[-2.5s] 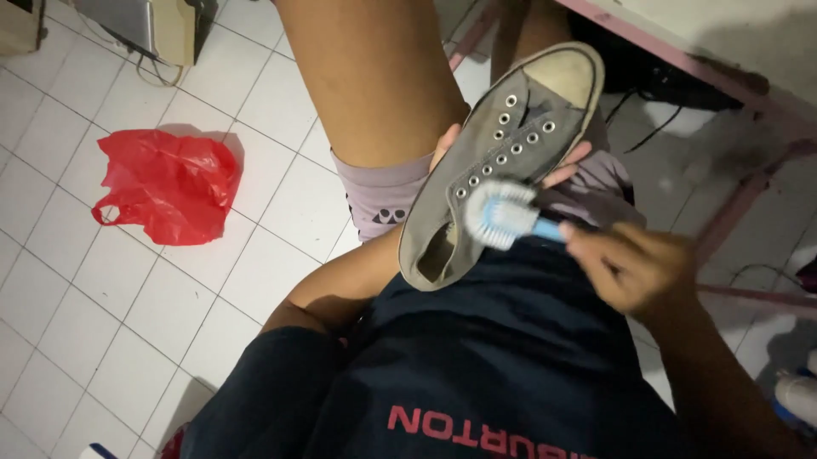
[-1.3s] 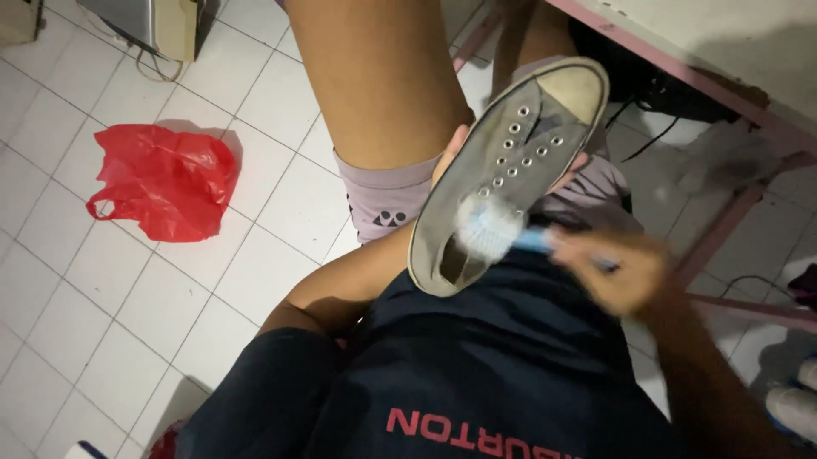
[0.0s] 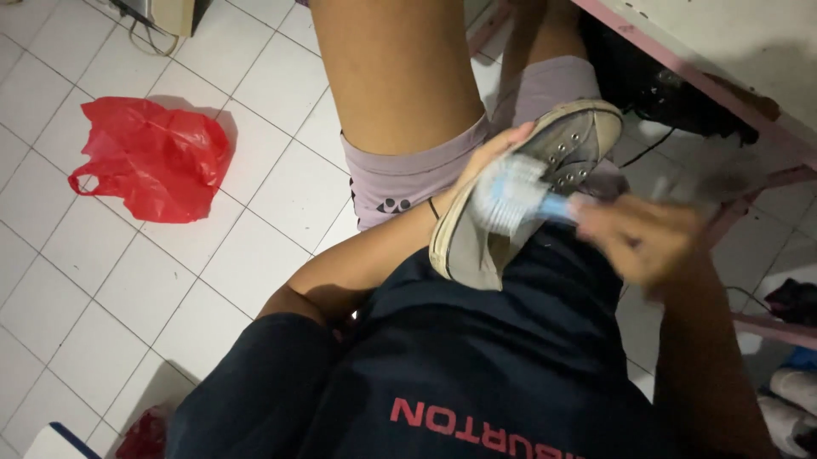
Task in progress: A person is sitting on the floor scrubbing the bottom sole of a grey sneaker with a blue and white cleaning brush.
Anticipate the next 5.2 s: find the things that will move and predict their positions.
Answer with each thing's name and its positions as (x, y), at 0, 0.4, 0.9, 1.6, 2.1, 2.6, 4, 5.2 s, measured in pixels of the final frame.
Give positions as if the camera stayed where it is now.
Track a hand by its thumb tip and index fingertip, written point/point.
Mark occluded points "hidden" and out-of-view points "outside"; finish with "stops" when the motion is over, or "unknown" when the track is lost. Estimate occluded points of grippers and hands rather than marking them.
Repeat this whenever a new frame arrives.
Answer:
grey canvas sneaker: (521, 189) (528, 194) (525, 191) (523, 186) (513, 177) (517, 160) (498, 187) (515, 190)
blue and white cleaning brush: (543, 204) (501, 282) (504, 277) (578, 270) (530, 296) (518, 263) (561, 182) (566, 157)
left hand: (531, 128)/(537, 146) (556, 141)/(588, 119) (541, 133)/(555, 160) (499, 121)/(527, 120) (480, 120)/(537, 114) (469, 97)/(563, 103) (497, 131)/(543, 139) (507, 118)/(543, 89)
right hand: (575, 222)/(580, 216) (514, 270)/(518, 258) (510, 259)/(533, 265) (613, 286)/(613, 280) (552, 311)/(578, 288) (530, 255)/(541, 242) (567, 192)/(585, 186) (569, 166)/(590, 161)

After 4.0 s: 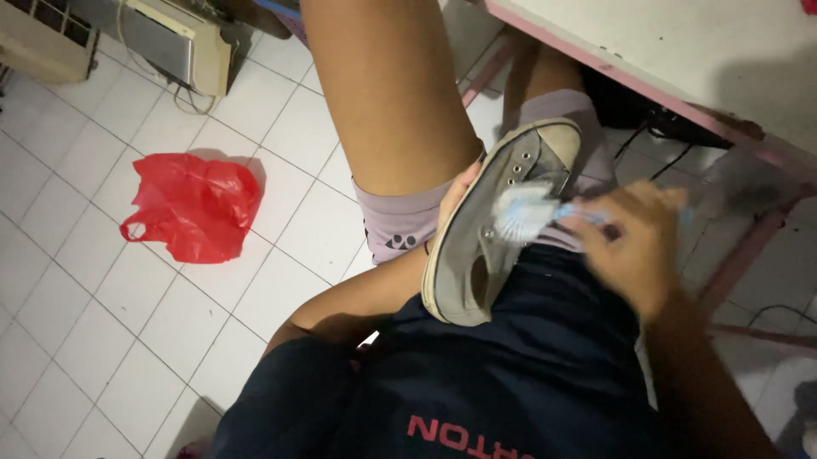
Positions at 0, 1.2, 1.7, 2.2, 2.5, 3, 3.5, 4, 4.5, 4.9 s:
grey canvas sneaker: (495, 219) (511, 222) (517, 228) (510, 221) (507, 219) (507, 225) (504, 219) (508, 214) (498, 205) (506, 199)
blue and white cleaning brush: (557, 210) (558, 188) (544, 218) (664, 148) (650, 149) (577, 169) (582, 143) (512, 251) (543, 244) (547, 233)
left hand: (490, 168)/(533, 173) (494, 158)/(530, 128) (494, 169)/(523, 131) (488, 166)/(518, 118) (472, 170)/(511, 115) (489, 176)/(524, 112) (476, 158)/(520, 112) (474, 154)/(524, 122) (461, 160)/(527, 150) (463, 162)/(523, 171)
right hand: (563, 220)/(580, 214) (562, 196)/(581, 190) (552, 228)/(575, 220) (670, 157)/(696, 164) (652, 158)/(678, 158) (582, 167)/(627, 173) (588, 150)/(613, 144) (522, 260)/(533, 239) (553, 258)/(570, 242) (549, 242)/(566, 225)

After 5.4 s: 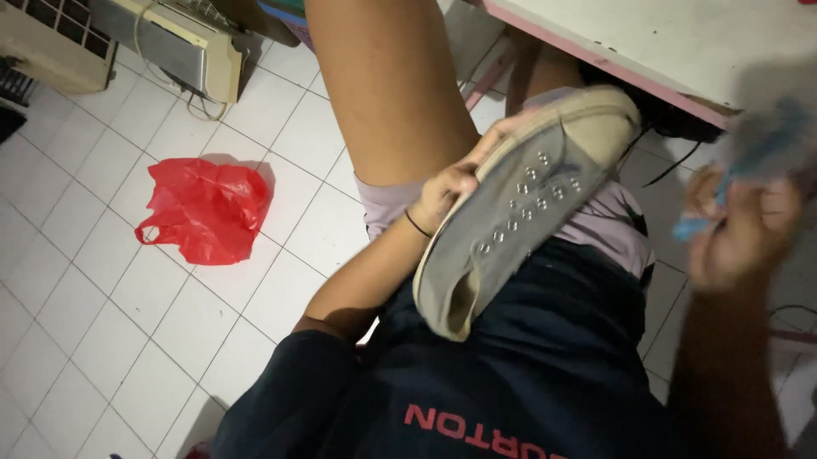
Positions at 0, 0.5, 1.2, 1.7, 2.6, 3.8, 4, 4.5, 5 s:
grey canvas sneaker: (521, 207) (517, 168) (528, 228) (527, 222) (536, 234) (503, 201) (502, 186) (505, 180) (521, 197)
blue and white cleaning brush: (740, 166) (686, 174) (581, 235) (583, 230) (612, 196) (515, 269) (655, 163) (655, 210) (685, 212)
left hand: (477, 186)/(536, 118) (507, 103)/(517, 73) (551, 169)/(547, 148) (544, 166)/(543, 144) (549, 176)/(552, 148) (482, 126)/(541, 116) (473, 131)/(531, 123) (479, 136)/(536, 130) (492, 144)/(547, 143)
right hand: (732, 180)/(736, 165) (679, 190)/(642, 194) (594, 253)/(614, 246) (593, 237)/(614, 233) (629, 203)/(645, 203) (526, 269)/(540, 277) (669, 174)/(679, 181) (549, 229)/(565, 210) (584, 208)/(613, 178)

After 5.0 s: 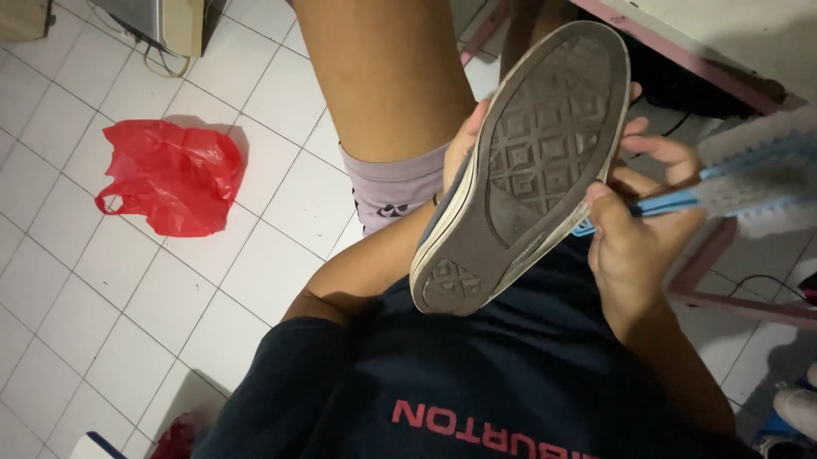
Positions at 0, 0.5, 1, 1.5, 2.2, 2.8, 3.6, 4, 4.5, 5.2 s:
grey canvas sneaker: (526, 172) (523, 161) (542, 165) (542, 159) (537, 160) (527, 159) (519, 158) (499, 156) (466, 146) (396, 125)
blue and white cleaning brush: (709, 194) (696, 156) (731, 157) (722, 149) (718, 166) (709, 198) (676, 183) (643, 188) (637, 289) (473, 279)
left hand: (495, 111)/(556, 111) (485, 122)/(540, 127) (546, 129)/(560, 71) (521, 115)/(542, 67) (514, 116)/(505, 43) (500, 107)/(491, 32) (480, 99)/(486, 48) (454, 96)/(461, 64) (401, 110)/(386, 57) (323, 118)/(297, 71)
right hand: (596, 186)/(631, 154) (585, 185)/(602, 153) (627, 179)/(612, 153) (624, 172)/(619, 104) (609, 191)/(606, 200) (593, 200)/(585, 195) (563, 205)/(569, 208) (527, 217)/(553, 212) (504, 219)/(535, 207) (440, 229)/(492, 167)

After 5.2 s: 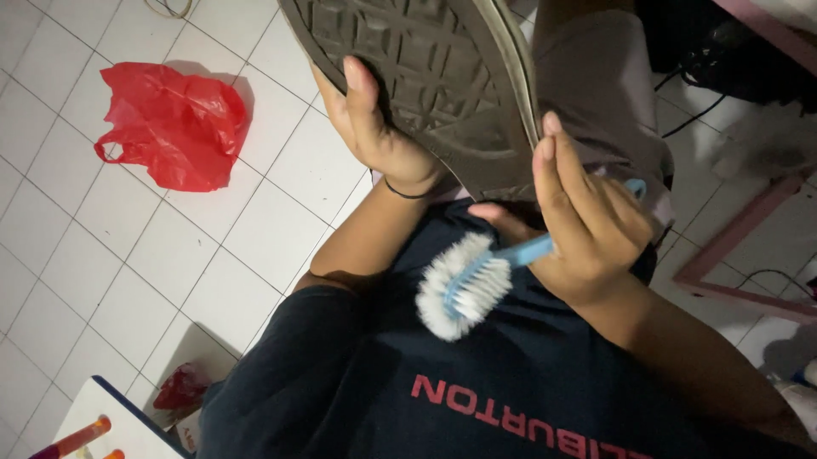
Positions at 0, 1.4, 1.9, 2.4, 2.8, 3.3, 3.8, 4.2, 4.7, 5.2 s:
grey canvas sneaker: (434, 83) (576, 124) (525, 169) (551, 145) (552, 148) (547, 149) (547, 156) (545, 154) (541, 155) (535, 161)
blue and white cleaning brush: (504, 264) (577, 256) (642, 228) (691, 186) (686, 224) (647, 208) (662, 213) (658, 202) (627, 200) (605, 215)
left hand: (349, 69)/(321, 7) (575, 186)/(568, 170) (564, 220)/(545, 234) (576, 213)/(576, 206) (576, 208)/(574, 212) (571, 215)/(571, 208) (563, 214)/(575, 225) (561, 216)/(573, 225) (544, 227)/(565, 236) (524, 239)/(542, 227)
right hand: (472, 206)/(539, 140) (589, 185)/(640, 203) (647, 243)/(654, 190) (711, 154)/(654, 148) (643, 156)/(607, 215) (617, 228)/(617, 152) (560, 169)/(562, 188) (592, 237)/(622, 185) (587, 253)/(606, 167) (574, 262)/(593, 161)

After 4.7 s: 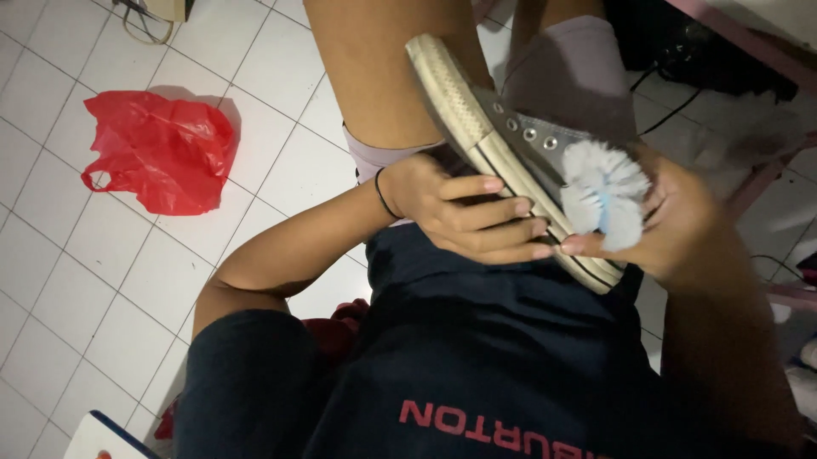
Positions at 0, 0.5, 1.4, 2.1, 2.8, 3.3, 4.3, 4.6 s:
grey canvas sneaker: (518, 163) (513, 169) (517, 161) (563, 170) (568, 171) (585, 153) (570, 151) (574, 149)
blue and white cleaning brush: (605, 201) (585, 218) (608, 252) (702, 368) (775, 387) (772, 373) (678, 349) (684, 348)
left hand: (526, 234)/(546, 242) (507, 246)/(524, 234) (548, 258)/(545, 240) (589, 248)/(593, 259) (592, 220)/(609, 210) (612, 214)/(634, 209) (593, 201)/(617, 200) (597, 210)/(622, 207)
right hand: (570, 255)/(583, 170) (559, 266)/(569, 166) (616, 267)/(626, 178) (651, 301)/(685, 274) (744, 252)/(747, 255) (719, 271)/(741, 253) (660, 232)/(700, 248) (662, 230)/(697, 254)

